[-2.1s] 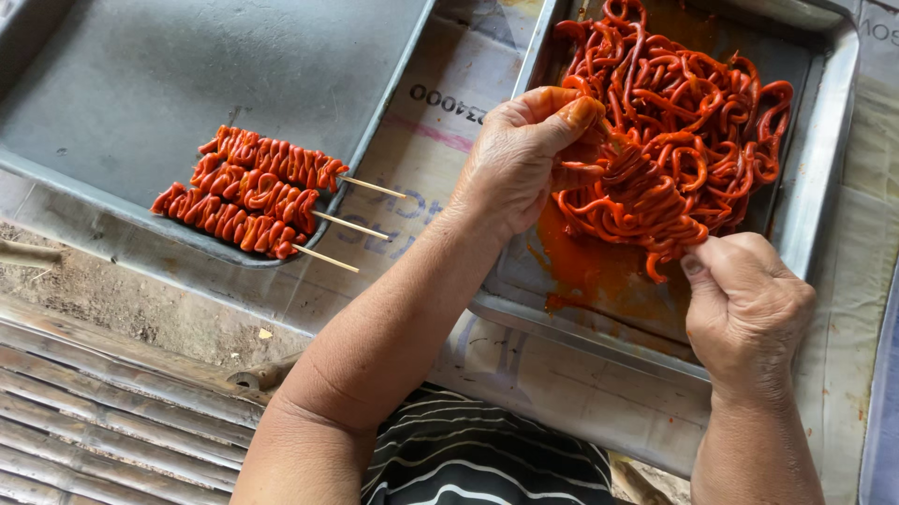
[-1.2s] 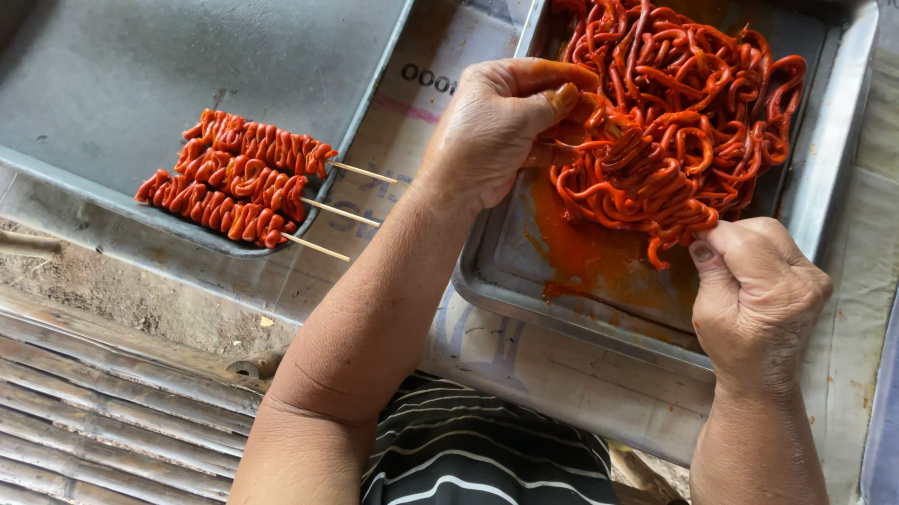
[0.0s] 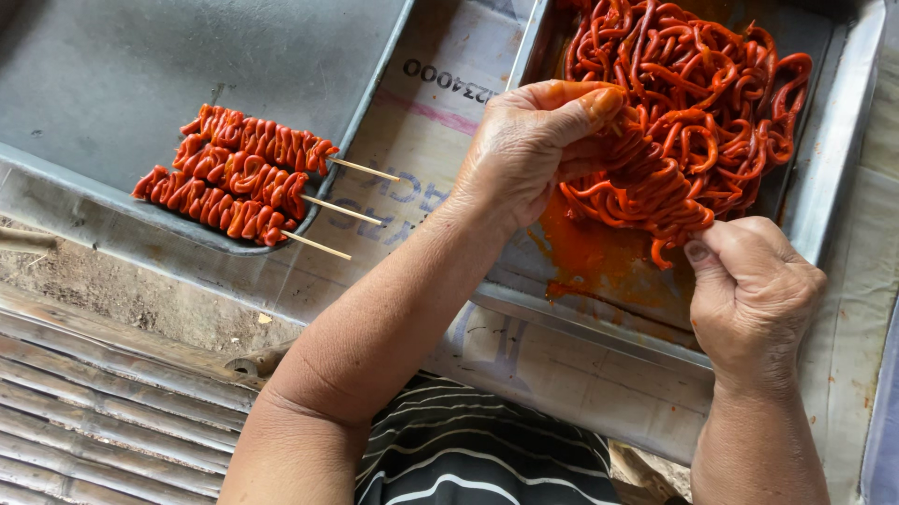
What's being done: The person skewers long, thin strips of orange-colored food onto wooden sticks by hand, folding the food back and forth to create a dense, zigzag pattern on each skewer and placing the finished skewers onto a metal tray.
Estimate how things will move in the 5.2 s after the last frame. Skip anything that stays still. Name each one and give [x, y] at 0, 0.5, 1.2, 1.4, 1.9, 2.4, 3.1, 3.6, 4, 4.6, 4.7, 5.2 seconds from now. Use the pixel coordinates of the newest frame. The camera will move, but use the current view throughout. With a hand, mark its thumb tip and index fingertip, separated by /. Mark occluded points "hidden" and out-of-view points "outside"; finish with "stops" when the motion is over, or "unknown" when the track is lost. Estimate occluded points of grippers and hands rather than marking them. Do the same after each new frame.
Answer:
wooden skewer with orange food: [652, 180] [655, 187] [782, 138] [786, 145] [797, 169] [788, 164] [776, 161] [805, 144] [738, 168] [687, 177] stops
left hand: [609, 89]/[621, 86] [634, 133]/[635, 117] [594, 218]/[589, 220] [609, 217]/[598, 216] [853, 161]/[859, 137] [597, 128]/[615, 112] [647, 302]/[638, 299] [684, 269]/[656, 265] [628, 92]/[635, 85] [605, 75]/[617, 81] [610, 77]/[622, 82] [628, 90]/[634, 83]
right hand: [690, 233]/[701, 237] [680, 242]/[690, 242] [799, 246]/[805, 244] [801, 242]/[807, 239] [805, 245]/[802, 249] [793, 244]/[798, 245] [795, 227]/[793, 240] [816, 237]/[817, 234] [776, 237]/[777, 249] [731, 241]/[740, 251] stops

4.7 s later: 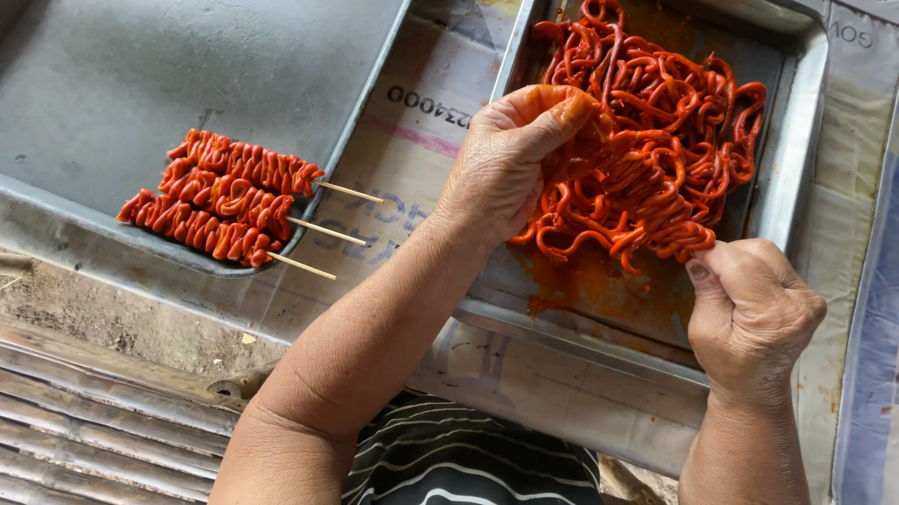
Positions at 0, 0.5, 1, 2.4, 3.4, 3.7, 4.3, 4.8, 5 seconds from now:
left hand: [574, 101]/[587, 106] [591, 113]/[598, 107] [596, 112]/[599, 160] [587, 116]/[597, 100] [579, 110]/[581, 90] [589, 121]/[586, 103] [596, 127]/[606, 124] [596, 131]/[612, 114] [581, 150]/[615, 137]

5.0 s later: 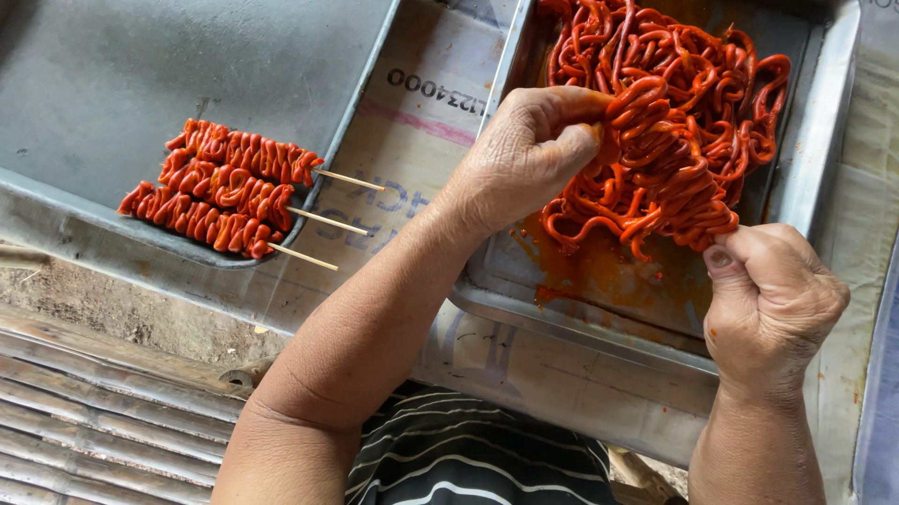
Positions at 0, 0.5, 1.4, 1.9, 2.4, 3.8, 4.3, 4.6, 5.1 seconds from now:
wooden skewer with orange food: [674, 168] [671, 170] [668, 166] [656, 174] [675, 154] [649, 152] [627, 146] [624, 151] [610, 164]
left hand: [591, 131]/[629, 116] [596, 125]/[600, 142] [601, 123]/[585, 140] [587, 126]/[603, 123] [627, 170]/[636, 157] [667, 201]/[675, 163] [658, 200]/[663, 161] [657, 205]/[668, 167] [617, 159]/[623, 128]
right hand: [708, 237]/[720, 255] [705, 241]/[712, 254] [693, 243]/[705, 256] [684, 246]/[686, 266] [698, 243]/[701, 253] [678, 237]/[681, 247] [661, 245]/[664, 238] [660, 251]/[665, 247] [661, 262]/[655, 252]

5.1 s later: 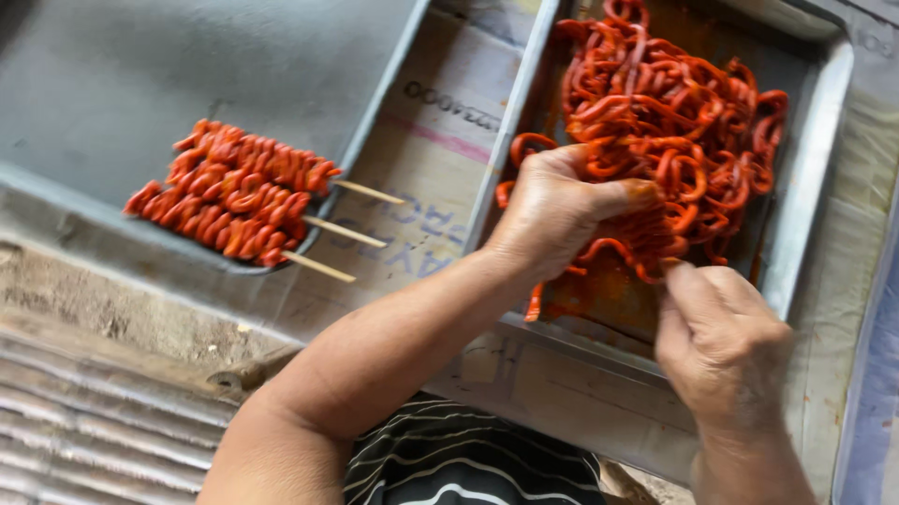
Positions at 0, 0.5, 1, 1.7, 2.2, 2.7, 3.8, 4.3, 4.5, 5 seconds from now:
wooden skewer with orange food: [629, 189] [469, 121] [364, 119] [319, 117] stops
thin wooden skewer: hidden hidden hidden hidden hidden hidden outside [898, 396] outside outside
long orange food strip: hidden hidden hidden hidden hidden hidden hidden [592, 277] [610, 278] [674, 167]
left hand: [648, 186]/[654, 158] [694, 250]/[724, 203] [717, 253]/[736, 213] [709, 214]/[708, 182] [644, 218]/[666, 199] [646, 204]/[657, 196] [748, 189]/[789, 185] [574, 276]/[574, 281] [585, 280]/[600, 270] [689, 143]/[705, 126]
right hand: [679, 287]/[675, 277] [562, 214]/[557, 209] [437, 159]/[435, 159] [499, 160]/[500, 131] outside outside [884, 412]/outside [877, 423]/[894, 413] unknown

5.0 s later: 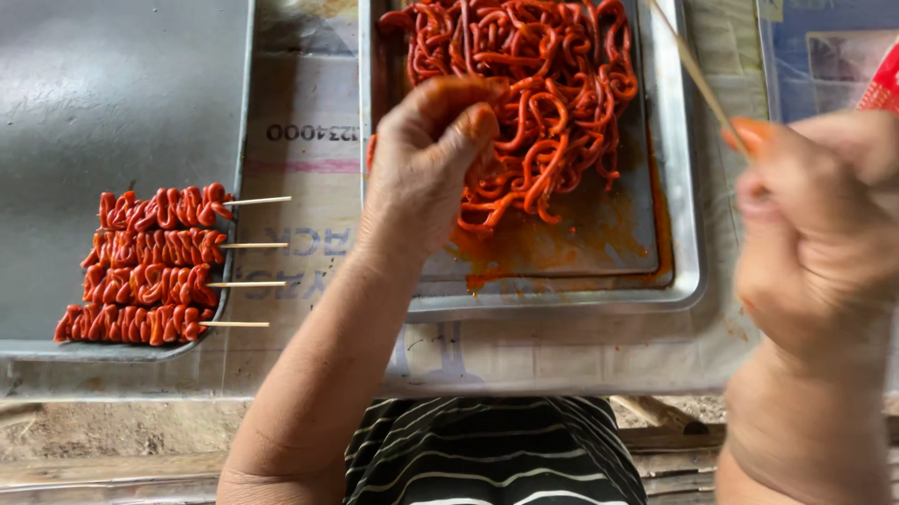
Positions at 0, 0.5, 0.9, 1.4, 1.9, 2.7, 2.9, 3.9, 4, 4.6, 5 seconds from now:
thin wooden skewer: [695, 73] [532, 150] [528, 162] [529, 165] [540, 172] [533, 166] [534, 164] [536, 177] [533, 172] [525, 187] [524, 186]
long orange food strip: [489, 133] [481, 130] [467, 125] [482, 129] [519, 143] [508, 143] [506, 139] [516, 163] [520, 164] [500, 168] [502, 168]
left hand: [489, 107]/[498, 87] [461, 120]/[483, 117] [443, 114]/[474, 109] [465, 115]/[489, 113] [509, 137]/[521, 129] [484, 140]/[506, 133] [481, 133]/[499, 125] [501, 148]/[510, 113] [513, 159]/[519, 128] [485, 135]/[484, 124] [498, 137]/[492, 125]
right hand: [768, 182]/[750, 167] [578, 195]/[574, 185] [575, 205]/[571, 198] [570, 205]/[569, 202] [559, 194]/[557, 193] [558, 194]/[553, 184] [561, 199]/[556, 189] [558, 206]/[557, 197] [556, 204]/[557, 194] [552, 209]/[545, 204] [557, 209]/[543, 205]

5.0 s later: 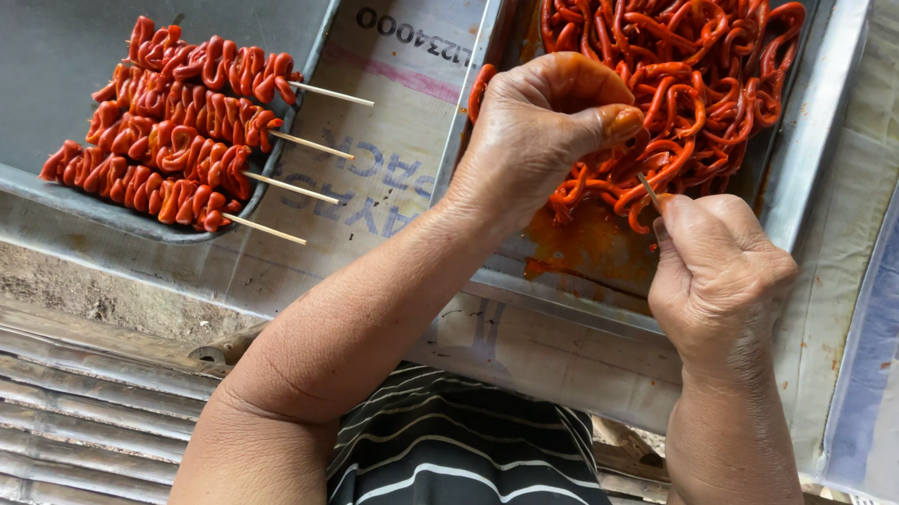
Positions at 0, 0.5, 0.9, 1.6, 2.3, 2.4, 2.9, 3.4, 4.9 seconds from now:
thin wooden skewer: [643, 180] [654, 164] [658, 174] [655, 182] [651, 179] [649, 181] [640, 191] [649, 182] [679, 181]
long orange food strip: [627, 151] [636, 152] [640, 147] [643, 160] [631, 152] [630, 157] [629, 171] [638, 165] [663, 161]
left hand: [637, 115]/[632, 98] [620, 93]/[630, 145] [622, 110]/[632, 106] [638, 139]/[644, 139] [620, 118]/[626, 95] [625, 122]/[629, 95] [634, 149]/[638, 128] [619, 108]/[613, 163] [635, 192]/[670, 144]
right hand: [668, 217]/[662, 209] [662, 204]/[672, 199] [667, 210]/[679, 201] [679, 216]/[678, 208] [672, 210]/[677, 213] [668, 211]/[673, 214] [666, 221]/[662, 219] [666, 218]/[674, 213] [692, 218]/[693, 213]

